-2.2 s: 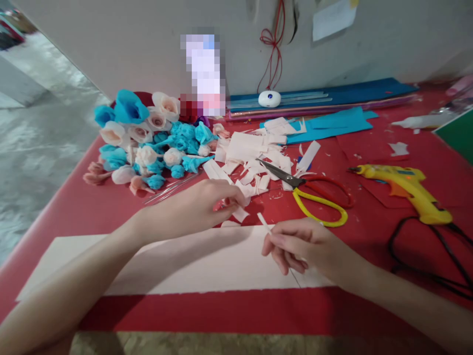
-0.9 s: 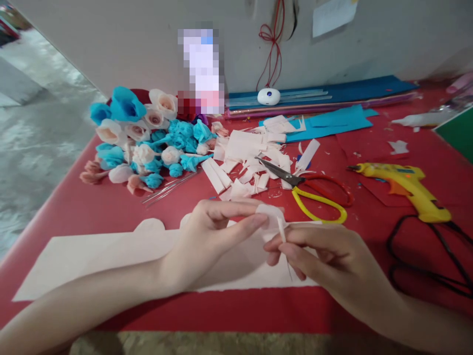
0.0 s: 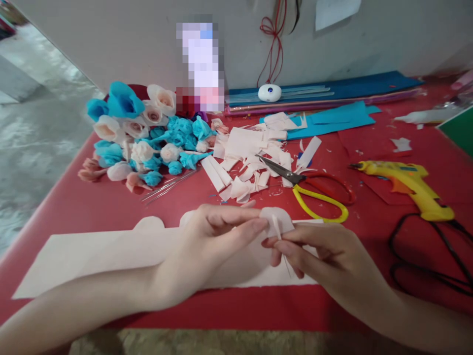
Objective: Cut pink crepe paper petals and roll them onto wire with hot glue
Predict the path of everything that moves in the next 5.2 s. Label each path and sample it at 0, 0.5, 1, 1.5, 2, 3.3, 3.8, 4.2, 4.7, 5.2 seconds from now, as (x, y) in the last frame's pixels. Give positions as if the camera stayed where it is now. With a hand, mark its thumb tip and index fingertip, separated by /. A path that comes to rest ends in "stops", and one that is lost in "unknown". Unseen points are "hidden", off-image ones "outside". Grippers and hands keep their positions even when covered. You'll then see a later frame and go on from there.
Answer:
pink crepe paper petal: (276, 221) (275, 220) (274, 218) (274, 218) (275, 223) (277, 224) (278, 227) (279, 229) (278, 225) (277, 232)
left hand: (269, 222)/(296, 245) (269, 222)/(293, 248) (265, 220)/(275, 242) (265, 219)/(279, 232) (267, 223)/(292, 220) (275, 238)/(304, 224) (277, 242)/(303, 243) (279, 242)/(292, 238) (281, 242)/(284, 244) (280, 245)/(286, 246)
right hand: (273, 242)/(274, 267) (273, 240)/(275, 269) (275, 240)/(277, 268) (276, 240)/(282, 271) (274, 240)/(288, 273) (276, 241)/(291, 279) (278, 246)/(294, 287) (278, 252)/(304, 292) (279, 250)/(291, 288) (279, 248)/(302, 289)

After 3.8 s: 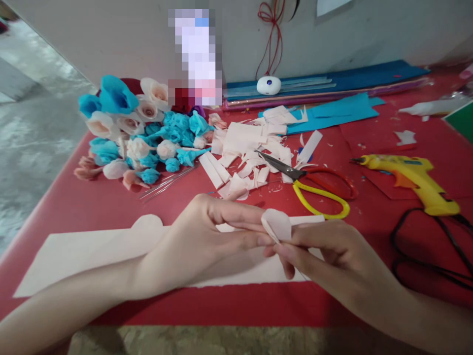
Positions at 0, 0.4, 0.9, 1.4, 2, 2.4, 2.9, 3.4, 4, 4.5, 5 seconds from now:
pink crepe paper petal: (277, 224) (278, 226) (277, 222) (276, 229) (270, 219) (268, 220) (268, 219) (266, 218) (278, 225) (283, 240) (284, 262)
thin wire with pink paper tip: (281, 246) (282, 247) (286, 245) (285, 247) (283, 243) (282, 244) (281, 243) (281, 243) (286, 246) (298, 245) hidden
left hand: (275, 239)/(303, 241) (278, 240)/(291, 235) (280, 239)/(283, 242) (279, 243)/(285, 243) (277, 236)/(280, 236) (277, 235)/(276, 243) (278, 232)/(276, 240) (278, 232)/(276, 240) (282, 244)/(289, 242) (277, 248)/(292, 240) (273, 252)/(280, 248)
right hand: (277, 244)/(294, 285) (277, 249)/(304, 290) (278, 248)/(290, 286) (278, 246)/(302, 287) (283, 255)/(267, 259) (286, 252)/(301, 290) (280, 247)/(289, 286) (284, 241)/(302, 289) (286, 247)/(305, 284) (288, 244)/(279, 254) (281, 239)/(270, 246)

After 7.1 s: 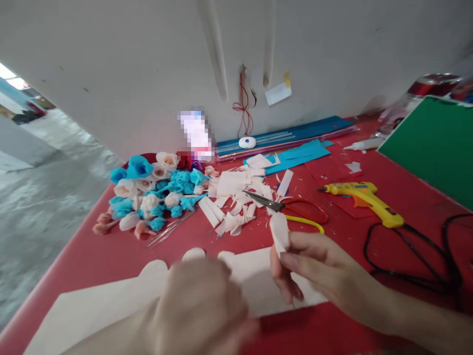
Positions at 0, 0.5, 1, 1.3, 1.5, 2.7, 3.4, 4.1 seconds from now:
pink crepe paper petal: (279, 232) (268, 251) (261, 255) (255, 257) (256, 262) (249, 248) (252, 268) (256, 266)
thin wire with pink paper tip: (285, 263) (275, 274) (268, 280) (269, 286) (269, 288) (271, 261) (272, 265) (282, 264)
right hand: (275, 253)/(277, 278) (264, 268)/(266, 287) (261, 282)/(263, 299) (263, 279)/(268, 306) (266, 280)/(271, 307) (274, 262)/(268, 273) (279, 264)/(280, 277) (275, 266)/(272, 269)

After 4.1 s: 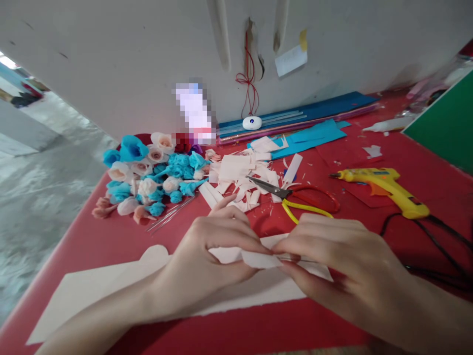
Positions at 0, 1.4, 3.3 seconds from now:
pink crepe paper petal: (260, 259) (263, 261) (267, 274)
thin wire with pink paper tip: (291, 258) (290, 266) (280, 278)
left hand: (261, 260)/(277, 261) (270, 274)/(270, 274) (253, 273)/(261, 290)
right hand: (283, 261)/(278, 263) (280, 262)/(293, 287) (291, 274)/(302, 298)

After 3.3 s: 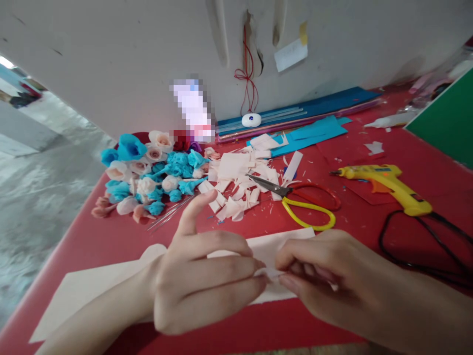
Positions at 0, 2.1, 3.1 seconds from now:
pink crepe paper petal: (266, 273) (250, 225) (249, 238)
thin wire with pink paper tip: (279, 277) (296, 207) (276, 230)
yellow hot glue gun: (387, 180) (406, 218) (369, 227)
left hand: (252, 273)/(260, 290) (247, 224)/(250, 237) (251, 233)/(250, 248)
right hand: (291, 273)/(302, 297) (372, 245)/(399, 241) (355, 250)/(395, 268)

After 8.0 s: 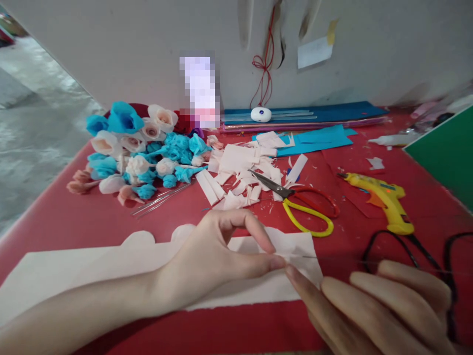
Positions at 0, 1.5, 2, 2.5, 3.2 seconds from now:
pink crepe paper petal: (265, 254) (266, 260) (267, 261) (268, 261) (278, 241)
thin wire with pink paper tip: (325, 258) (316, 249) (313, 249) (315, 254) (304, 262)
left hand: (287, 256)/(266, 257) (273, 254)/(280, 269) (266, 264)/(283, 280) (276, 257)/(277, 268) (287, 264)/(287, 260)

